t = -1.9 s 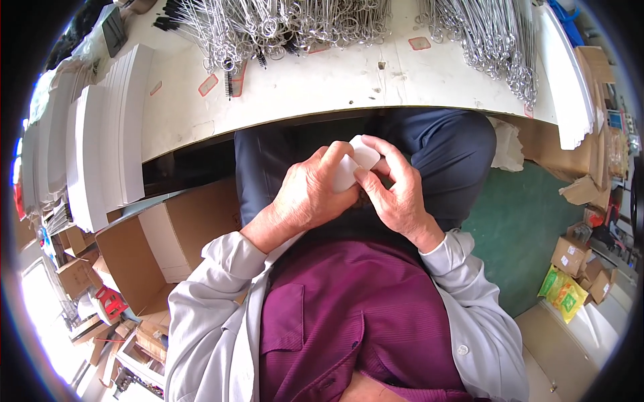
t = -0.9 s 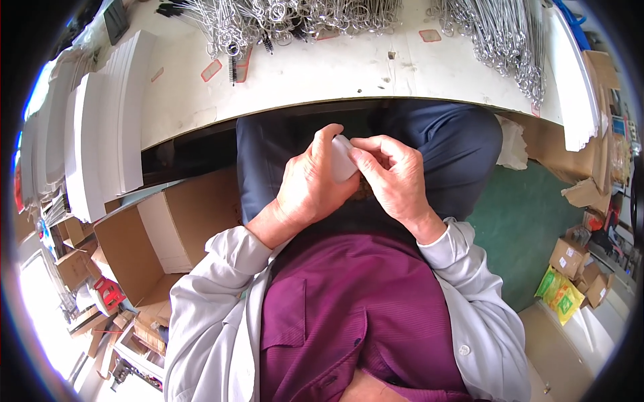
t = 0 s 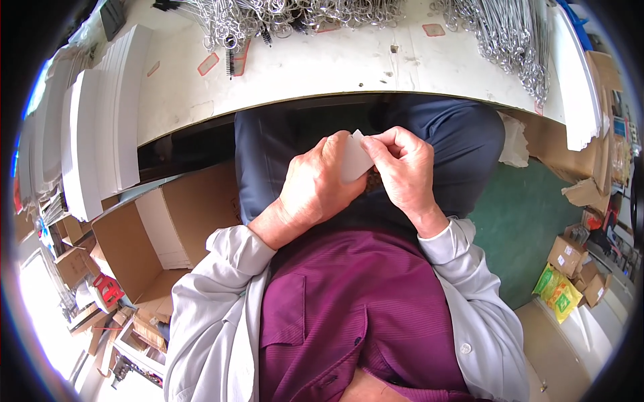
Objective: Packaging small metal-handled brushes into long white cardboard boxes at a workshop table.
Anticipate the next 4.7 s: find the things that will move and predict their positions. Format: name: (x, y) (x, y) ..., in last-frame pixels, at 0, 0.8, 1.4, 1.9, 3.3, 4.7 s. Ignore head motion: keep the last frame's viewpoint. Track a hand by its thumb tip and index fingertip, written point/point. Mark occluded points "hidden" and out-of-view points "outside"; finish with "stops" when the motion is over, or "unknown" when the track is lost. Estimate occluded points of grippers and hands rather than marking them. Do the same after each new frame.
long white cardboard box: (354, 159) (351, 162) (347, 161) (355, 153) (171, 112) (169, 83)
left hand: (366, 170)/(348, 139) (360, 173)/(345, 140) (356, 171)/(343, 135) (352, 182)/(339, 136) (203, 33)/(185, 32) outside
right hand: (365, 140)/(367, 144) (361, 150)/(362, 147) (342, 173)/(348, 133) (372, 144)/(370, 116) (401, 58)/(402, 53) (357, 9)/outside

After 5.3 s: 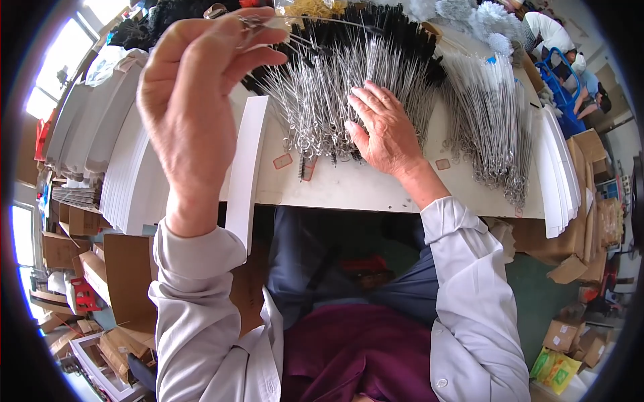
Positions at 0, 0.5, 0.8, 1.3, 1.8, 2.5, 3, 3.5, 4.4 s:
bunch of black-bristled wire brushes: (307, 30) (406, 133) (456, 169) (503, 176) (504, 187) (500, 185) (511, 169) (504, 143) (505, 142)
bunch of white-bristled wire brushes: hidden hidden hidden hidden hidden hidden hidden (526, 92) (455, 115)
left hand: (220, 32)/(248, 33) (383, 228)/(380, 228) (405, 260)/(401, 261) (428, 249)/(439, 242) (474, 175)/(472, 169) (495, 150)/(486, 154) (489, 139)/(480, 143) (510, 86)/(508, 88) outside
right hand: (350, 123)/(354, 96) (417, 152)/(358, 144) (452, 162)/(409, 161) (510, 182)/(470, 175) (498, 190)/(486, 183) (491, 190)/(478, 187) (504, 172)/(490, 169) (501, 139)/(488, 134) (502, 138)/(492, 135)

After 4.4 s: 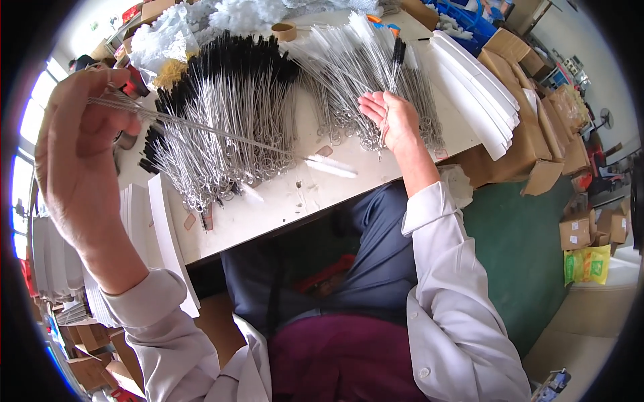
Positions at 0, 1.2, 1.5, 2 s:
bunch of black-bristled wire brushes: (390, 92) (249, 157) (262, 151) (278, 148)
bunch of white-bristled wire brushes: (221, 134) (206, 196) (215, 192) (222, 188)
left hand: (60, 110)/(92, 69) (109, 135)/(140, 121) (121, 134)/(146, 126) (131, 135)/(153, 125)
right hand: (385, 89)/(373, 94) (252, 166)/(247, 189) (267, 167)/(259, 192) (280, 159)/(269, 183)

